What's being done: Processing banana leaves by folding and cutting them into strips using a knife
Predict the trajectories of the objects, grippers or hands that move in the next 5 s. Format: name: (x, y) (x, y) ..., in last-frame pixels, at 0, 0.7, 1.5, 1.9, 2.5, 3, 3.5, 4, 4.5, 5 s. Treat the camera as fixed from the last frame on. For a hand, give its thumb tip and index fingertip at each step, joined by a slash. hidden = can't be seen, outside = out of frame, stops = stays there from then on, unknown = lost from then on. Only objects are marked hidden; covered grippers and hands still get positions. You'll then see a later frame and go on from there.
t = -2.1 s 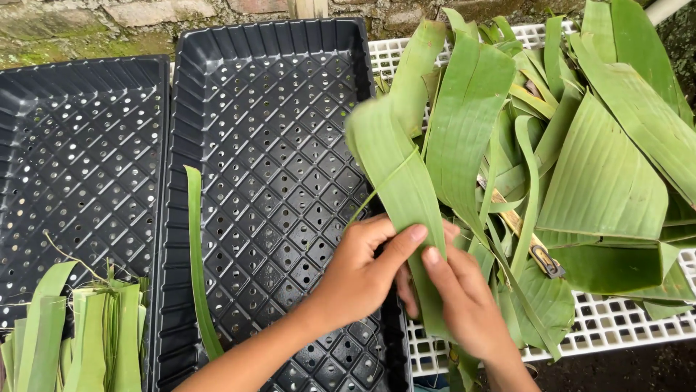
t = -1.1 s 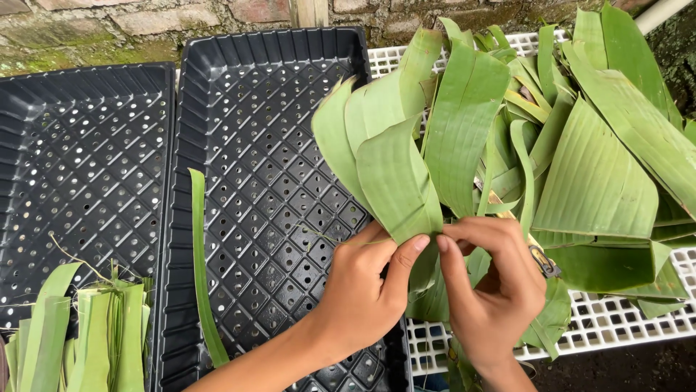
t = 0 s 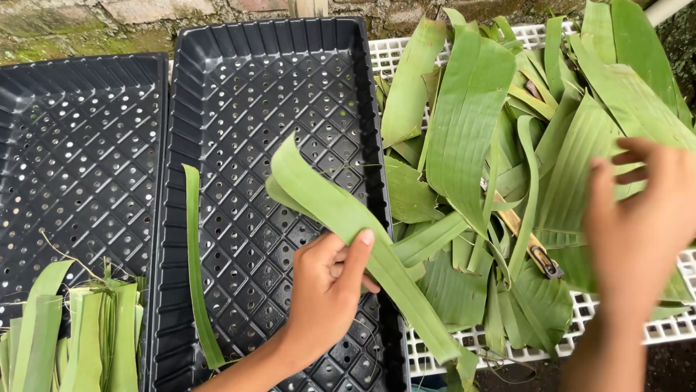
bundle of banana leaf strips: (359, 231) (342, 209) (346, 204) (318, 199) (388, 307) (347, 291) (321, 257) (318, 250) (323, 247) (344, 241)
knife with yellowish handle: (511, 221) (511, 221) (511, 221) (511, 221) (511, 221) (511, 221) (510, 217) (510, 214) (509, 211) (527, 206)
broad curved banana leaf piece: (468, 114) (468, 114) (468, 114) (468, 114) (468, 114) (468, 114) (502, 161) (517, 146) stops
left hand: (370, 242)/(362, 277) (350, 214)/(325, 264) (371, 180)/(373, 214) (313, 154)/(333, 202) (396, 322)/(364, 270) (340, 309)/(341, 314) (308, 284)/(312, 303) (308, 281)/(314, 299) (313, 276)/(324, 291) (340, 266)/(350, 278)
right hand: (598, 166)/(607, 152) (433, 286)/(426, 264) (355, 306)/(361, 263) (375, 287)/(381, 245) (431, 291)/(453, 309) (378, 269)/(400, 269) (523, 213)/(529, 206) (509, 228)/(525, 223) (514, 236)/(526, 223) (521, 221)/(496, 221)

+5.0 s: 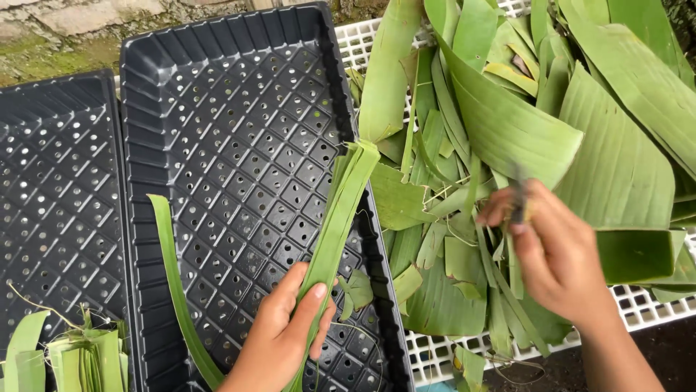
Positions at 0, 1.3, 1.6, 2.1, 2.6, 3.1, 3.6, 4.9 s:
bundle of banana leaf strips: (326, 256) (417, 290) (412, 294) (405, 272) (401, 275) stops
knife with yellowish handle: (519, 201) (480, 252) (482, 253) (483, 251) (486, 251) (482, 252) (484, 247) (481, 233)
left hand: (325, 285)/(337, 294) (411, 249)/(426, 238) (401, 262)/(425, 247) (431, 262)/(400, 252) (422, 253)/(427, 252) (413, 255)/(433, 243) (415, 260)/(433, 251) (405, 280)/(412, 296)
right hand: (513, 216)/(487, 217) (482, 264)/(485, 242) (488, 260)/(489, 244) (493, 257)/(493, 241) (495, 257)/(495, 242) (487, 261)/(487, 244) (493, 253)/(490, 235) (473, 239)/(497, 251)

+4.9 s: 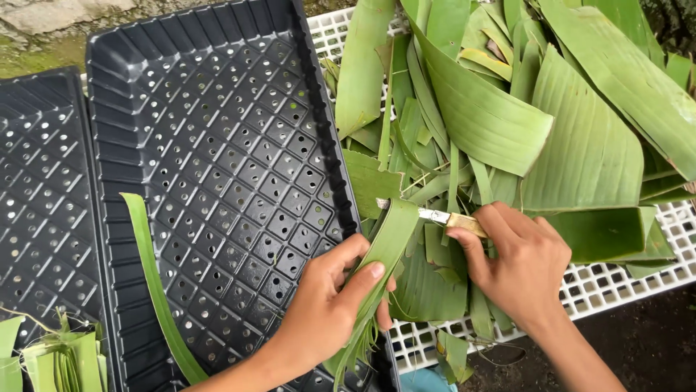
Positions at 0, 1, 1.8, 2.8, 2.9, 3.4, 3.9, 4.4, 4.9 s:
bundle of banana leaf strips: (377, 267) (390, 279) (421, 228) (353, 194) (362, 205) (371, 231) (391, 235) (351, 239) (348, 282)
knife with yellowish handle: (459, 221) (449, 212) (548, 182) (451, 249) (453, 233) (492, 229) (524, 197) (450, 242) (456, 234)
left hand: (385, 271)/(392, 286) (387, 291)/(397, 301) (347, 265)/(335, 242) (359, 190)/(351, 133) (367, 206)/(369, 142) (373, 247)/(391, 178) (390, 248)/(384, 248) (361, 229)/(365, 165) (375, 244)/(392, 228)
right hand: (452, 227)/(477, 239) (419, 255)/(431, 251) (462, 212)/(476, 174) (431, 265)/(403, 239) (433, 242)/(420, 223) (449, 225)/(446, 204) (406, 231)/(412, 213) (449, 244)/(443, 221) (462, 223)/(468, 214)

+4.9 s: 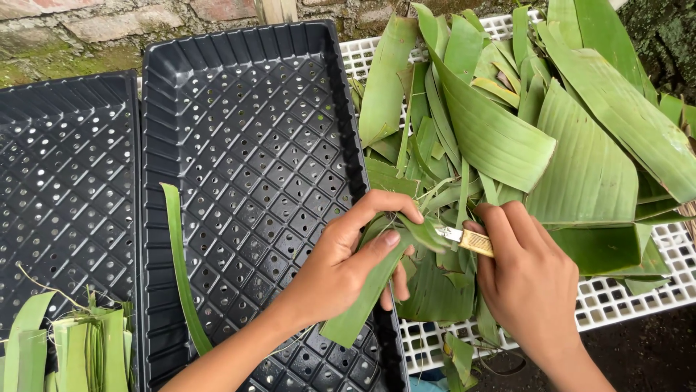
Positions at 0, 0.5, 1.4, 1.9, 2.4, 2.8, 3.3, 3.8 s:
bundle of banana leaf strips: (375, 267) (370, 268) (366, 274) (326, 289) (381, 276) (362, 284) (328, 311) (113, 386)
knife with yellowish handle: (470, 240) (460, 240) (439, 227) (454, 213) (435, 218) (435, 218) (435, 218) hidden
left hand: (402, 234)/(417, 222) (408, 232)/(398, 224) (395, 228)/(399, 232) (358, 257)/(357, 264) (408, 290)/(386, 250) (382, 289)/(378, 254) (329, 329)/(324, 330) outside/(133, 359)
right hand: (476, 228)/(482, 220) (468, 223)/(474, 217) (442, 227)/(456, 234) (449, 224)/(472, 231) (398, 273)/(398, 273) (454, 231)/(468, 212) (345, 302)/(344, 291) (220, 303)/(201, 266)

